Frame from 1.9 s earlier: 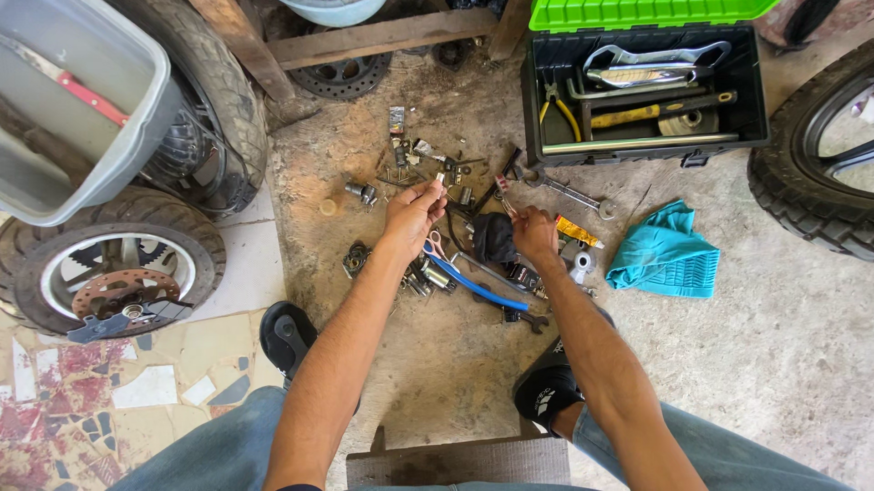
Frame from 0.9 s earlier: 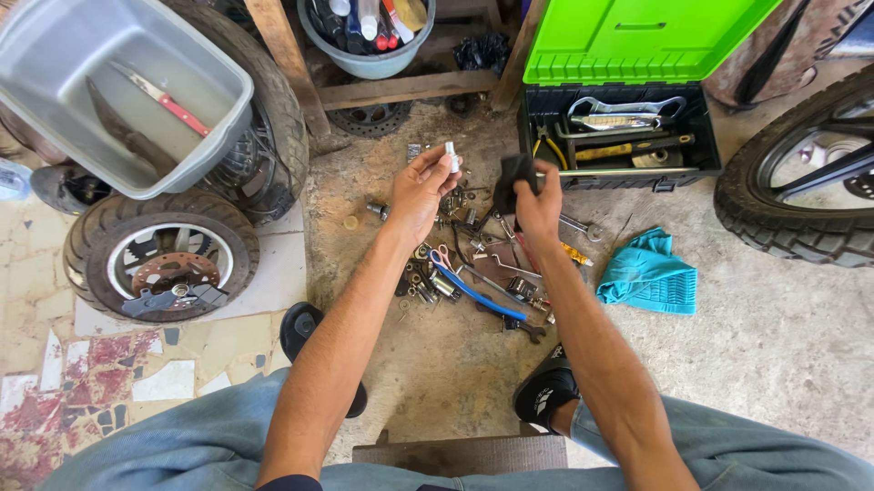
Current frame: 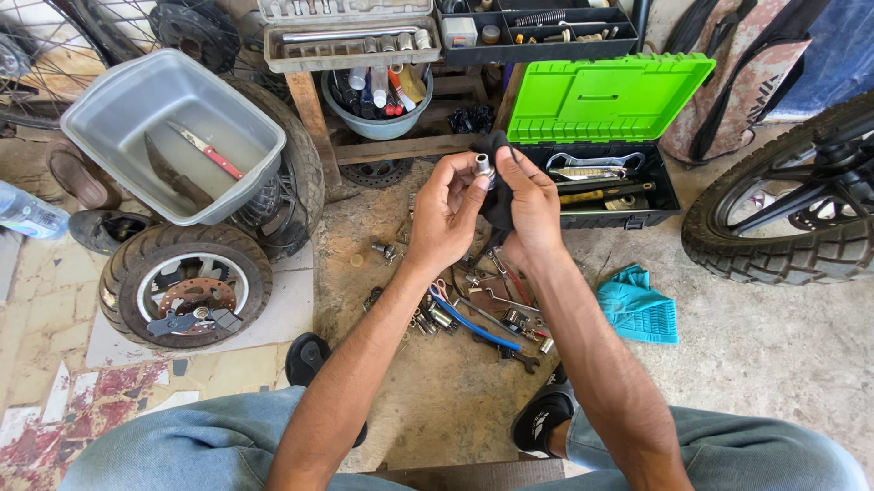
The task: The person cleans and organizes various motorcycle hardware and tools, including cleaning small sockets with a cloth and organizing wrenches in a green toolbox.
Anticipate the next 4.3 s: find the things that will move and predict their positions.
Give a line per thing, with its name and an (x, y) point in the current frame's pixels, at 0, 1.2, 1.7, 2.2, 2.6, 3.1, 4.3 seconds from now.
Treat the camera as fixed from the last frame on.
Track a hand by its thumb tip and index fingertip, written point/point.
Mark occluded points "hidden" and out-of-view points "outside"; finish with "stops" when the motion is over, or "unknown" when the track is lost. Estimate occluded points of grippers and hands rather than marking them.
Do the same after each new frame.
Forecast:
small chrome socket: (483, 168) (484, 183) (466, 171) (484, 190) (454, 205) (452, 207) (375, 102)
black cloth: (496, 184) (507, 184) (506, 175) (492, 188) (492, 245) (488, 276) (485, 277)
left hand: (486, 180)/(486, 161) (501, 196)/(482, 177) (481, 187)/(472, 159) (493, 203)/(486, 178) (466, 213)/(454, 199) (462, 217)/(454, 201) (378, 123)/(364, 71)
right hand: (508, 152)/(493, 146) (505, 170)/(499, 170) (533, 153)/(511, 138) (503, 168)/(485, 163) (493, 226)/(492, 224) (487, 257)/(493, 253) (392, 91)/(384, 93)

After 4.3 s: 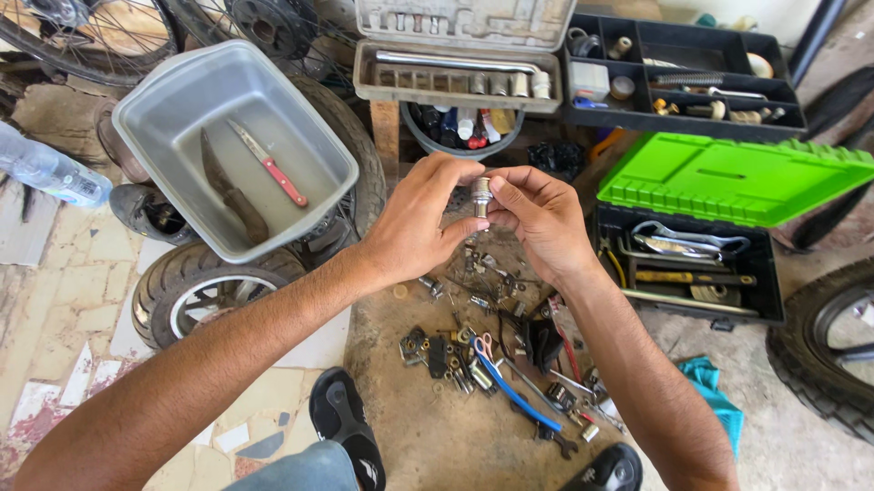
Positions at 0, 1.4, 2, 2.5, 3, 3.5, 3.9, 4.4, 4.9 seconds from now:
small chrome socket: (481, 196) (417, 114) (400, 84) stops
L-shaped metal rod wrench: (530, 383) (530, 383) (530, 383) (530, 383) (530, 383) (530, 383) (530, 383) (520, 364) (543, 348)
left hand: (481, 225)/(479, 168) (420, 143)/(410, 107) (442, 181)/(440, 141) (481, 236)/(478, 193) (516, 304)/(512, 275) (489, 331)/(480, 313) (494, 330)/(485, 318) (503, 337)/(493, 331) (507, 334)/(497, 324)
right hand: (501, 182)/(489, 178) (457, 88)/(447, 98) (503, 125)/(491, 134) (556, 219)/(551, 214) (591, 297)/(585, 293) (529, 333)/(528, 333) (537, 351)/(533, 344) (532, 384)/(533, 374) (538, 345)/(542, 342)

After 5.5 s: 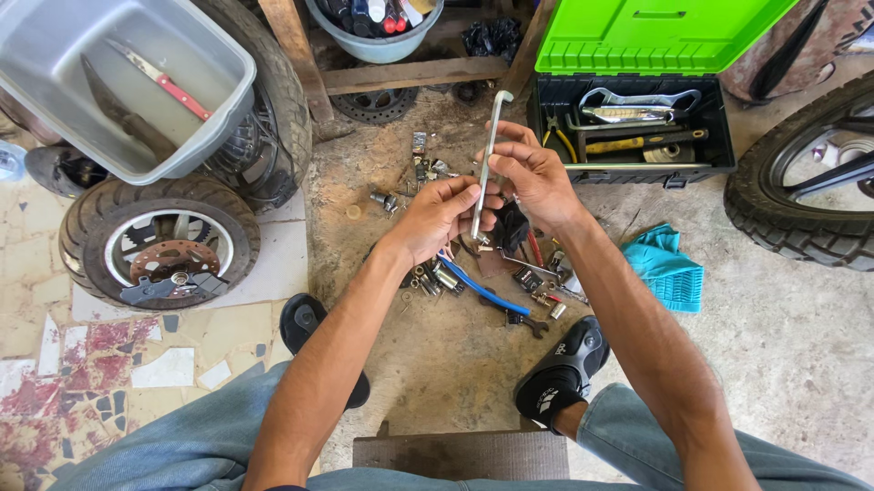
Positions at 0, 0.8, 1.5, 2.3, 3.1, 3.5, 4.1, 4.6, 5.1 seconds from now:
black cloth: (511, 226) (504, 216) (507, 109) (577, 110) (566, 115) (557, 112) (587, 78) (554, 94) (496, 144)
L-shaped metal rod wrench: (486, 164) (443, 143) (457, 117) (496, 139) (494, 150) (496, 157) (512, 117) (528, 135) (470, 127)
left hand: (477, 188)/(495, 190) (431, 176)/(432, 187) (430, 146)/(430, 148) (453, 160)/(443, 169) (460, 161)/(453, 151) (475, 168)/(468, 152) (477, 157)/(475, 154) (512, 185)/(510, 177) (482, 138)/(467, 114)
right hand: (494, 160)/(481, 157) (501, 228)/(521, 214) (518, 116)/(513, 79) (563, 119)/(561, 96) (573, 103)/(550, 144) (557, 107)/(544, 134) (621, 80)/(567, 97) (563, 80)/(529, 85) (500, 132)/(475, 130)

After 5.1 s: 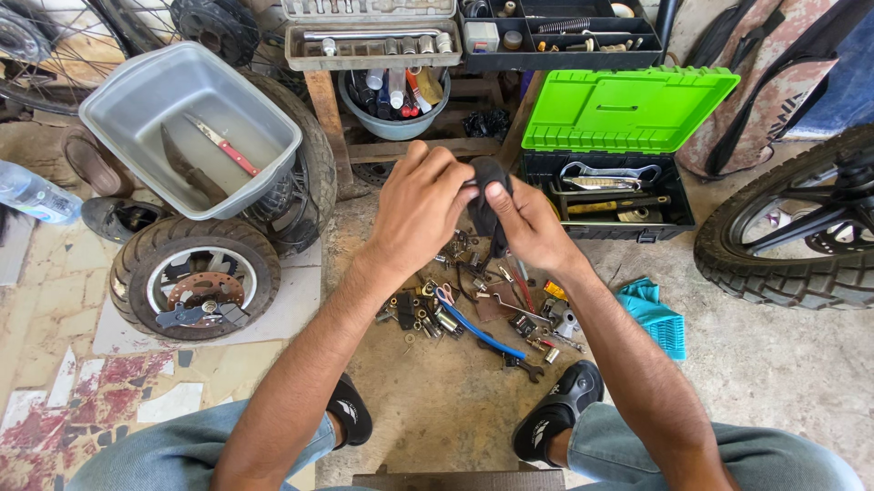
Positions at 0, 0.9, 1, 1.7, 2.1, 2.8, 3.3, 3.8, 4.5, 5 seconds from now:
black cloth: (489, 195) (503, 221) (500, 217) (516, 195) (561, 160) (511, 193) (510, 215) (474, 289) stops
L-shaped metal rod wrench: (470, 181) (470, 205) (469, 203) (468, 186) (468, 190) (471, 200) (430, 174) (442, 191) (534, 172) (594, 176)
left hand: (478, 192)/(467, 174) (454, 200)/(444, 201) (457, 201)/(446, 208) (443, 185)/(443, 182) (433, 189)/(429, 194) (450, 198)/(448, 189) (384, 169)/(384, 172) (402, 181)/(402, 185) (524, 145)/(518, 151) (577, 164)/(572, 169)
right hand: (492, 187)/(473, 187) (501, 228)/(512, 225) (498, 228)/(515, 223) (515, 209)/(525, 197) (554, 159)/(559, 154) (507, 206)/(526, 201) (503, 223)/(513, 219) (476, 260)/(474, 255) (557, 194)/(547, 186) (617, 174)/(609, 163)

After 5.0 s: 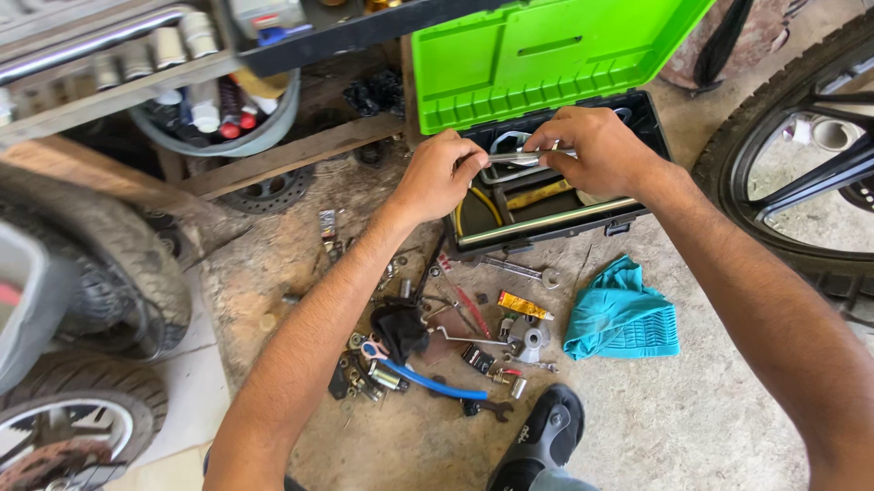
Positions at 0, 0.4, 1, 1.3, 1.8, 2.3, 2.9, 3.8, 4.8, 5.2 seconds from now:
L-shaped metal rod wrench: (519, 157) (520, 173) (513, 182) (520, 171) (544, 172) stops
silver open-end wrench: (516, 269) (516, 269) (516, 269) (516, 269) (516, 269) (516, 269) (501, 263) (489, 264) (391, 327) (342, 292)
left hand: (485, 160)/(482, 162) (499, 187)/(495, 178) (493, 195)/(490, 184) (497, 177)/(490, 167) (468, 188)/(460, 183) (421, 243)/(411, 237) (443, 287)/(436, 274) (411, 288)/(402, 275) (343, 330)/(340, 311) (312, 315)/(297, 302)
right hand: (545, 162)/(530, 150) (546, 169)/(535, 159) (542, 175)/(530, 169) (538, 174)/(535, 158) (520, 213)/(521, 197) (503, 271)/(507, 248) (506, 290)/(513, 282) (519, 288)/(522, 276) (396, 330)/(395, 326) (430, 286)/(431, 283)

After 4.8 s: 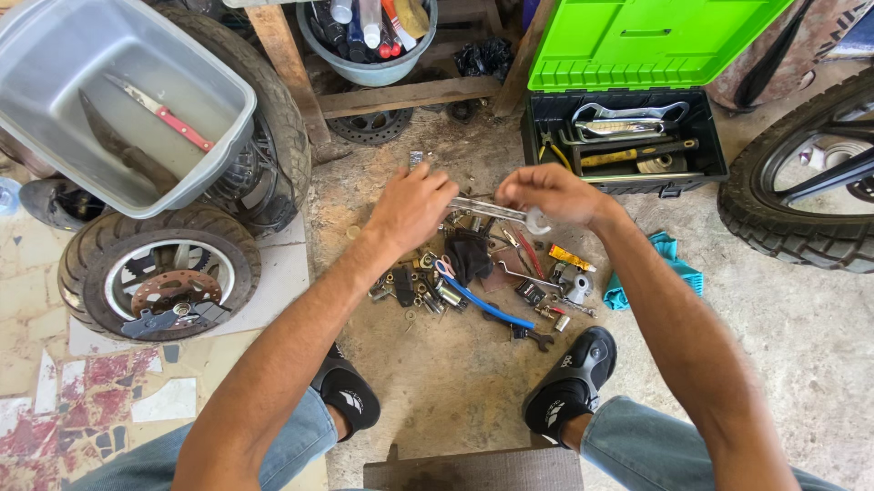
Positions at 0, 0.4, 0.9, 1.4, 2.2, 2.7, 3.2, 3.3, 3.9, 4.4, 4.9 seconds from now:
black cloth: (467, 254) (467, 254) (465, 245) (548, 157) (515, 152) (438, 178) (510, 151) (538, 157) (478, 230) (477, 218) (576, 124)
silver open-end wrench: (492, 210) (437, 195) (427, 184) (450, 159) (480, 161) (499, 143) (469, 176) (470, 190) (437, 192) (447, 160) (434, 132)
left hand: (448, 210)/(450, 192) (409, 210)/(397, 198) (404, 204)/(391, 200) (428, 183)/(408, 182) (447, 182)/(428, 176) (436, 189)/(422, 180) (438, 188)/(422, 184) (435, 203)/(421, 195) (404, 177)/(397, 100) (449, 166)/(467, 166) (426, 144)/(447, 152)
right hand: (503, 203)/(497, 207) (499, 219)/(497, 221) (462, 255)/(470, 247) (562, 140)/(559, 138) (529, 156)/(522, 141) (459, 189)/(452, 162) (533, 145)/(527, 131) (555, 138)/(553, 130) (476, 213)/(470, 217) (476, 195)/(466, 194) (600, 90)/(584, 92)

